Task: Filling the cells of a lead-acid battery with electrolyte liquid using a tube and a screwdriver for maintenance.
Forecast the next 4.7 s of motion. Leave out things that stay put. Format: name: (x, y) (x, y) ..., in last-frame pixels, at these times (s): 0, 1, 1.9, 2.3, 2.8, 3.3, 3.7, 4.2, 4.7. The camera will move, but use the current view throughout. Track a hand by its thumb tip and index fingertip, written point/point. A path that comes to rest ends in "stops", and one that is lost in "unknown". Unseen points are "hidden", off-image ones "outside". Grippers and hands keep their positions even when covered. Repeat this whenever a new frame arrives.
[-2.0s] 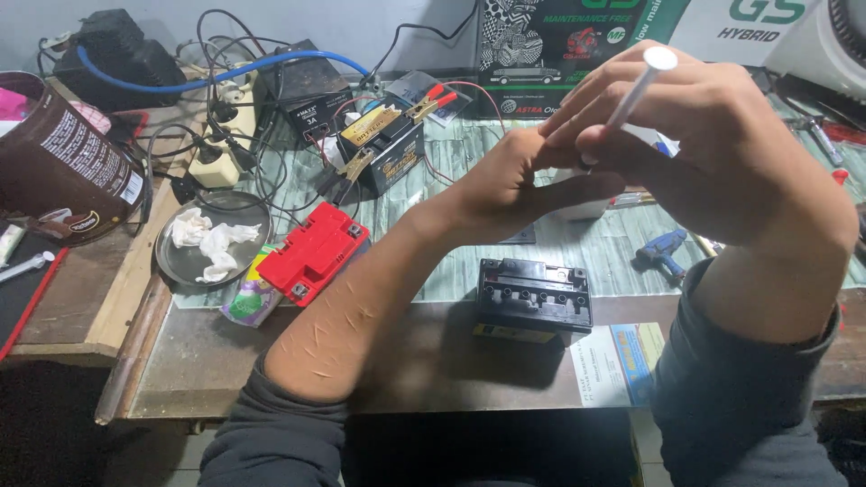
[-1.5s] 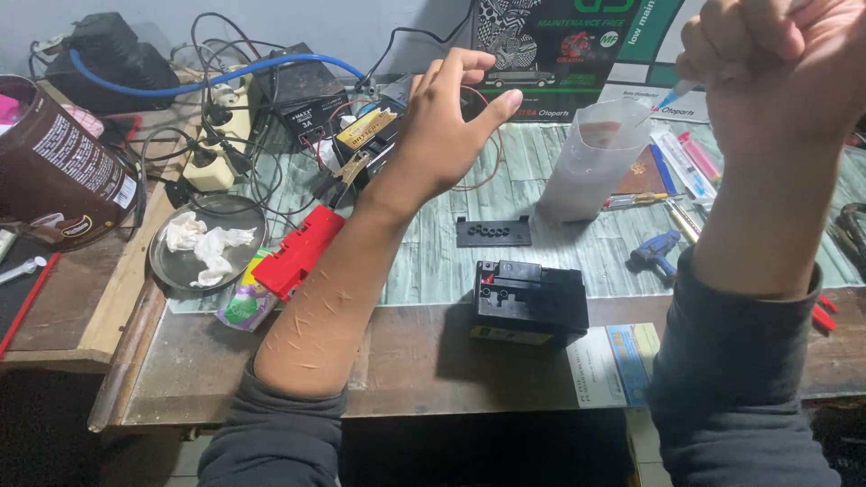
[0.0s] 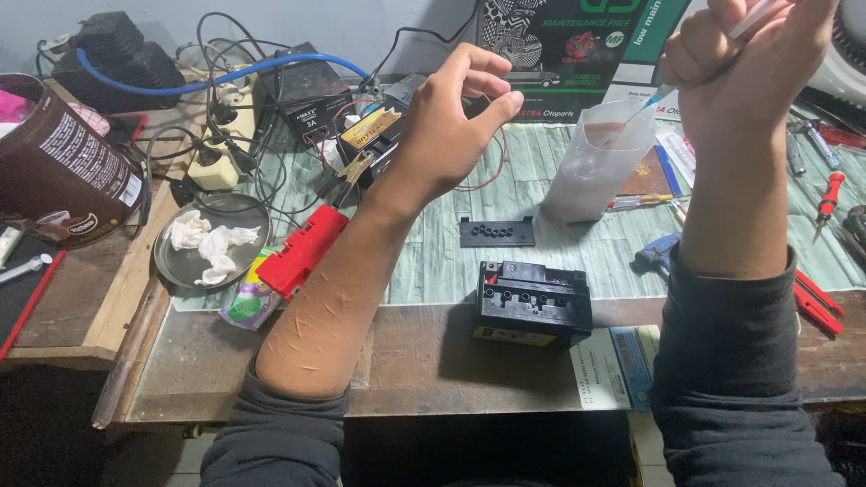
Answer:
small clear syringe with blue tip: (706, 57) (703, 57) (670, 137) (623, 226) (602, 260) (595, 267) (618, 265) (608, 273) (606, 278)
left hand: (516, 97)/(507, 76) (518, 103)/(511, 89) (533, 108)/(530, 97) (573, 176)/(565, 175) (571, 209)/(556, 199) (566, 223)/(560, 215) (618, 285)/(657, 263) (614, 261)/(641, 264) (612, 252)/(666, 261)
right hand: outside/(748, 38) outside/(749, 37) (654, 150)/(615, 142) (629, 240)/(616, 217) (614, 260)/(608, 250) (597, 267)/(603, 261) (624, 279)/(628, 270) (624, 270)/(625, 266) (620, 266)/(660, 260)

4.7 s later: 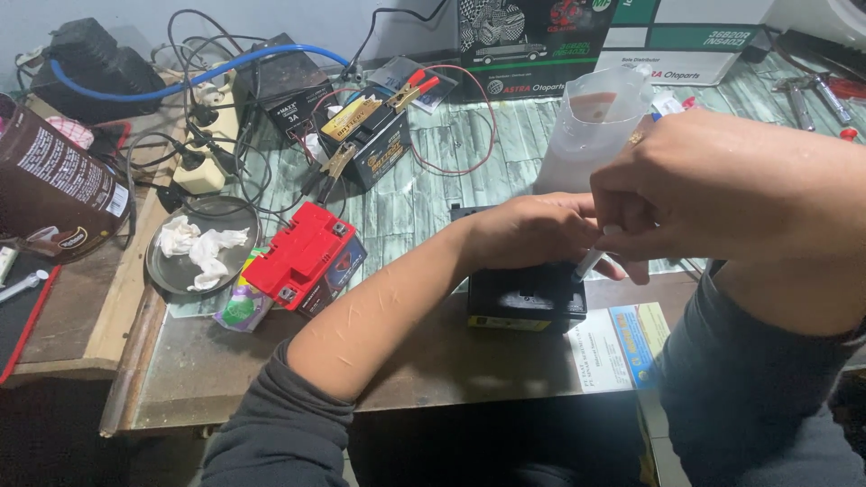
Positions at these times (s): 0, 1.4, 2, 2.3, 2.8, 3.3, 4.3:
small clear syringe with blue tip: (593, 257) (590, 257) (590, 252) (589, 251) (589, 251) (590, 247) (593, 236)
left hand: (595, 230)/(652, 236) (588, 235)/(654, 254) (589, 235)/(642, 268) (591, 242)/(637, 272) (589, 242)/(655, 256) (588, 235)/(655, 253) (589, 236)/(585, 251)
right hand: (608, 243)/(649, 234) (616, 241)/(631, 237) (601, 243)/(644, 229) (598, 235)/(645, 220) (599, 239)/(632, 219) (597, 232)/(629, 214) (608, 209)/(619, 201)

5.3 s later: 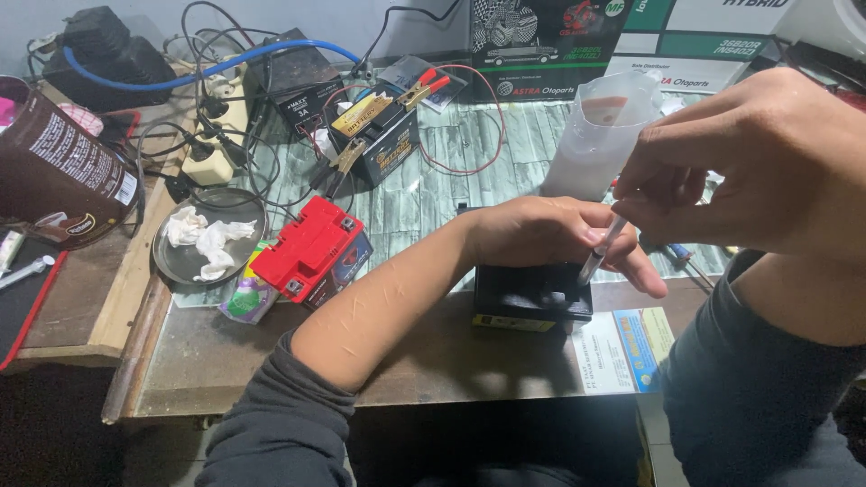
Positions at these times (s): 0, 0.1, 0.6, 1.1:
small clear syringe with blue tip: (606, 242) (609, 244) (624, 163) (736, 18)
left hand: (602, 241)/(602, 260) (605, 244)/(638, 265) (611, 215)/(636, 193) (562, 107)/(557, 56)
right hand: (621, 217)/(631, 204) (623, 215)/(628, 210) (607, 190)/(612, 96) (701, 20)/(658, 67)

